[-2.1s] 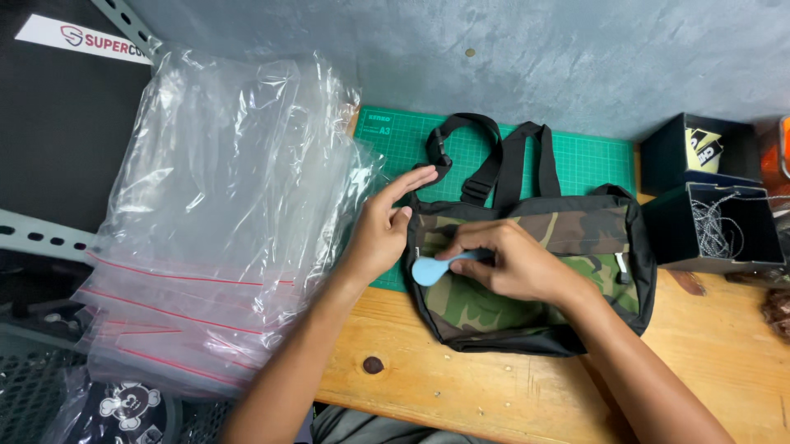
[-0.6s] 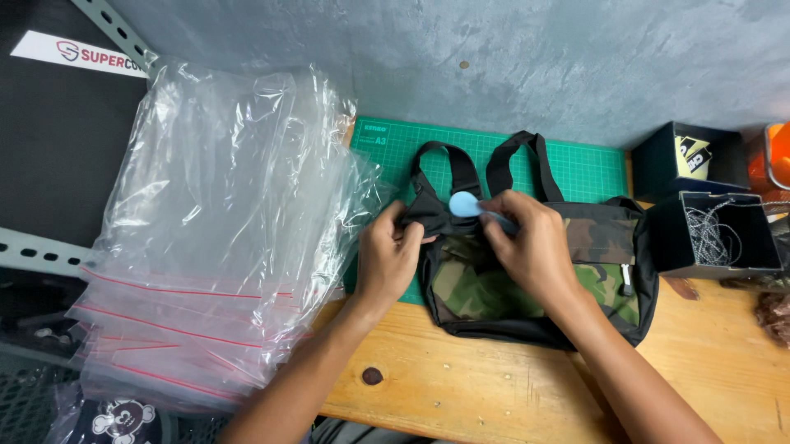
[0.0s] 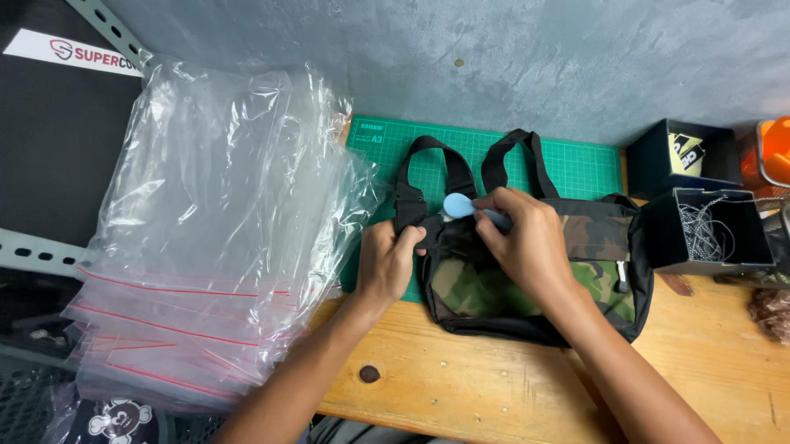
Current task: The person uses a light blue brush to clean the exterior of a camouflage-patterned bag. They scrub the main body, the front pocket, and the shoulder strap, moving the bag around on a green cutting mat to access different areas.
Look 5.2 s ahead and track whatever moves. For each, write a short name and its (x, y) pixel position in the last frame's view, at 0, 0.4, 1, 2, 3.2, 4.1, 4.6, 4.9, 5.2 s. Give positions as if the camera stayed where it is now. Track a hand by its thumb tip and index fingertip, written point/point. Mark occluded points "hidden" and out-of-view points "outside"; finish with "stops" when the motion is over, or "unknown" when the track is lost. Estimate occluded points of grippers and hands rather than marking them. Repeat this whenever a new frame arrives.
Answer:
light blue brush: (472, 210) (480, 193) (469, 216) (467, 219) (476, 213) (467, 227) (468, 213) stops
left hand: (423, 230)/(420, 256) (427, 241)/(416, 263) (433, 241)/(414, 265) (437, 249)/(414, 267) (432, 239)/(417, 260) stops
right hand: (478, 219)/(477, 211) (492, 205)/(489, 191) (477, 226)/(472, 238) (468, 238)/(466, 230) (469, 226)/(472, 238) (472, 233)/(465, 233) (465, 222)/(465, 228) (472, 225)/(468, 231) (469, 231)/(463, 233)

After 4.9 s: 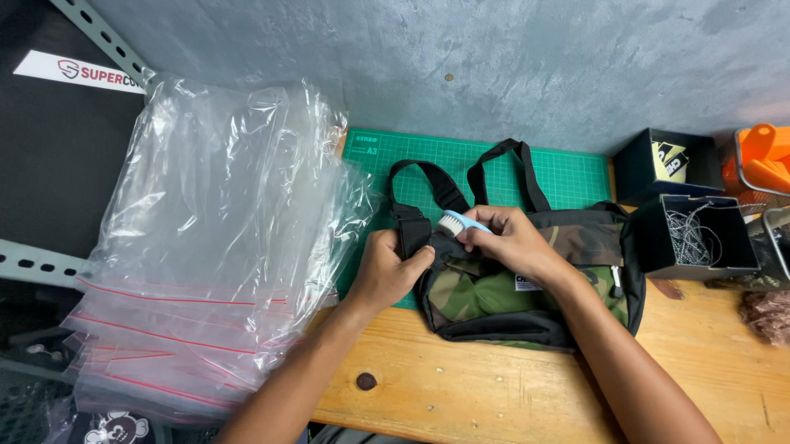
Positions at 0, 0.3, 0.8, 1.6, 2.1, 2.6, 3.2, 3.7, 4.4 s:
light blue brush: (463, 222) (458, 225) (459, 227) (472, 209) (454, 232) (487, 202) (477, 209) (458, 223) (488, 187)
left hand: (426, 248)/(416, 268) (430, 251)/(412, 272) (432, 249)/(410, 272) (427, 234)/(439, 246) (429, 231)/(445, 240) (424, 241)/(440, 235) (422, 242)/(429, 244) (422, 233)/(432, 241) (430, 229)/(439, 194)
right hand: (464, 234)/(461, 240) (462, 240)/(456, 242) (465, 237)/(457, 240) (476, 214)/(471, 200) (455, 236)/(450, 227) (490, 209)/(490, 197) (475, 214)/(476, 203) (458, 231)/(458, 218) (498, 197)/(489, 180)

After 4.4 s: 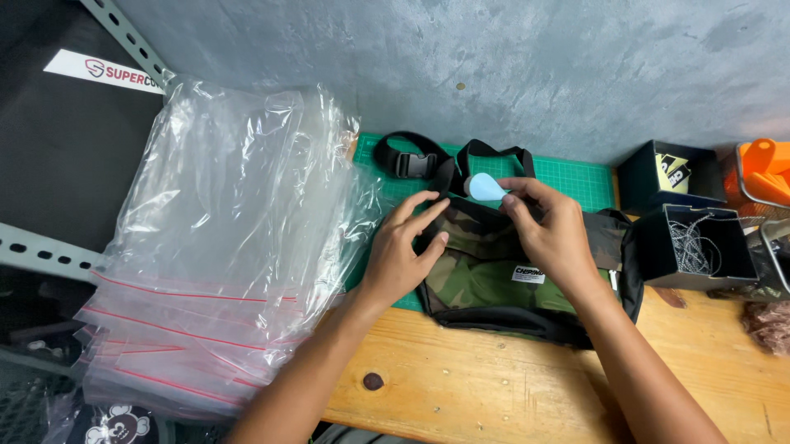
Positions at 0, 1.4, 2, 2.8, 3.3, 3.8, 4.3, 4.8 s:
light blue brush: (496, 192) (462, 203) (441, 306) (451, 304) (451, 257) (446, 315) (467, 293) (439, 249)
camouflage bag with black strap: (530, 274) (525, 271) (524, 274) (523, 277) (523, 278) (522, 279) (522, 284) (514, 287)
left hand: (439, 232)/(449, 198) (415, 244)/(425, 210) (406, 238)/(412, 223) (411, 241)/(432, 230) (413, 245)/(433, 226) (412, 244)/(430, 223) (437, 327)/(427, 228) (430, 337)/(416, 226)
right hand: (507, 202)/(497, 185) (470, 214)/(462, 205) (447, 301)/(441, 305) (458, 302)/(453, 303) (460, 259)/(451, 253) (457, 316)/(454, 322) (473, 296)/(467, 292) (444, 250)/(442, 248)

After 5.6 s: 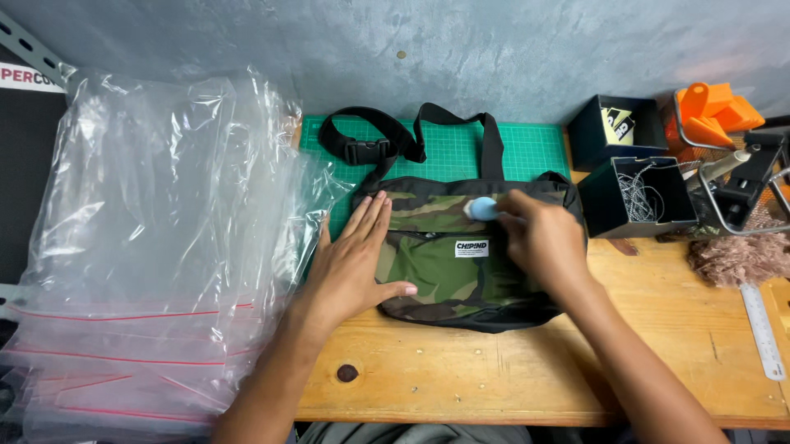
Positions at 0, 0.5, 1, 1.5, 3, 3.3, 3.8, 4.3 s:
light blue brush: (492, 210) (439, 230) (537, 248) (538, 198) (547, 183) (480, 303) (441, 262) (441, 324)
camouflage bag with black strap: (472, 253) (449, 250) (448, 249) (448, 250) (451, 249) (453, 252) stops
left hand: (415, 292)/(388, 202) (398, 307)/(366, 206) (395, 309)/(366, 207) (393, 308)/(394, 216) (400, 305)/(396, 214) (419, 302)/(399, 206) (392, 331)/(362, 200) (381, 333)/(357, 189)
right hand: (506, 223)/(501, 213) (446, 240)/(449, 235) (551, 246)/(545, 246) (548, 209)/(545, 199) (550, 190)/(543, 174) (489, 298)/(467, 304) (448, 262)/(436, 253) (442, 321)/(431, 325)

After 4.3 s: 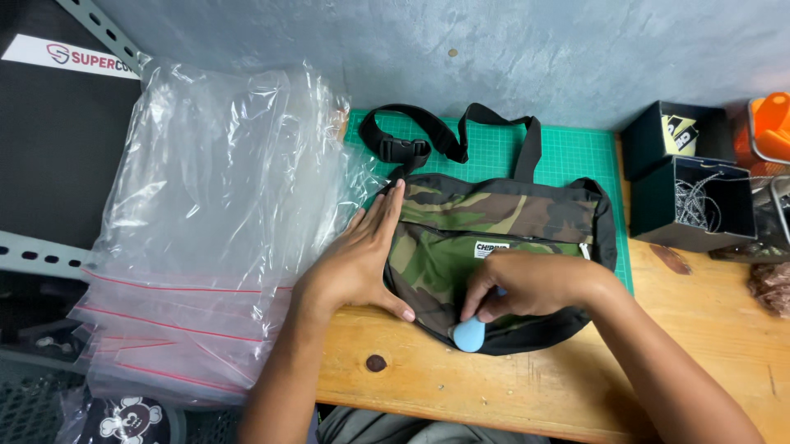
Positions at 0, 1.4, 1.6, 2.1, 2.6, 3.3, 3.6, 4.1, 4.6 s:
light blue brush: (476, 324) (603, 232) (491, 260) (600, 223) (563, 252) (517, 303) (614, 229) (602, 221) (609, 221)
camouflage bag with black strap: (494, 259) (496, 261) (495, 262) (505, 244) (504, 249) (503, 250) (489, 254) (477, 251) (489, 253)
left hand: (416, 327)/(401, 183) (471, 351)/(475, 222) (459, 294)/(451, 202) (432, 243)/(446, 219) (426, 241)/(438, 206) (468, 292)/(478, 248) (445, 293)/(449, 268) (572, 262)/(545, 246) (462, 243)/(449, 243)
right hand: (478, 321)/(466, 324) (612, 241)/(606, 223) (495, 268)/(487, 249) (580, 239)/(589, 225) (551, 280)/(570, 251) (516, 304)/(495, 297) (607, 246)/(613, 234) (599, 234)/(604, 230) (612, 238)/(624, 229)

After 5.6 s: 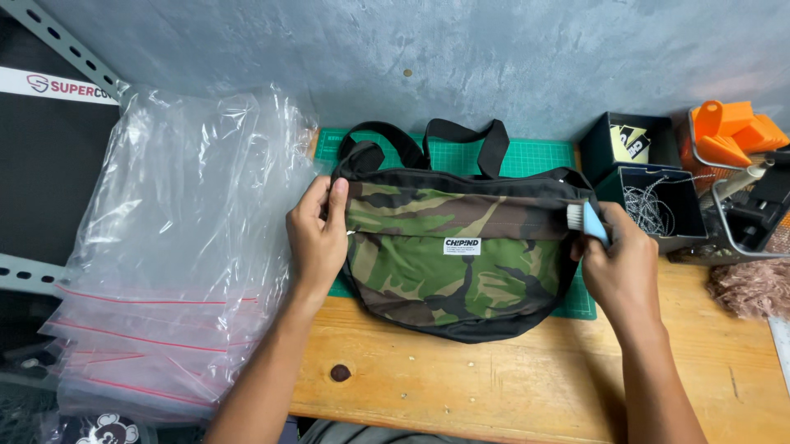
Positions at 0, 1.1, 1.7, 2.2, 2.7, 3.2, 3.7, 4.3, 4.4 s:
light blue brush: (591, 223) (553, 214) (551, 216) (552, 210) (502, 248) (552, 243) (540, 243) (542, 226) (559, 217)
camouflage bag with black strap: (462, 253) (447, 284) (438, 292) (438, 298) (435, 301) (437, 303) (435, 303) stops
left hand: (339, 183)/(329, 215) (461, 306)/(470, 270) (480, 236)/(469, 228) (478, 244)/(476, 227) (479, 267)/(476, 241) (481, 281)/(471, 235) (480, 283)/(468, 236) (477, 285)/(466, 239) (474, 281)/(465, 241)
right hand: (596, 248)/(578, 222) (557, 222)/(550, 209) (546, 223)/(544, 224) (541, 223)/(558, 196) (504, 255)/(501, 246) (551, 242)/(556, 240) (543, 249)/(544, 243) (531, 236)/(538, 229) (551, 224)/(550, 237)

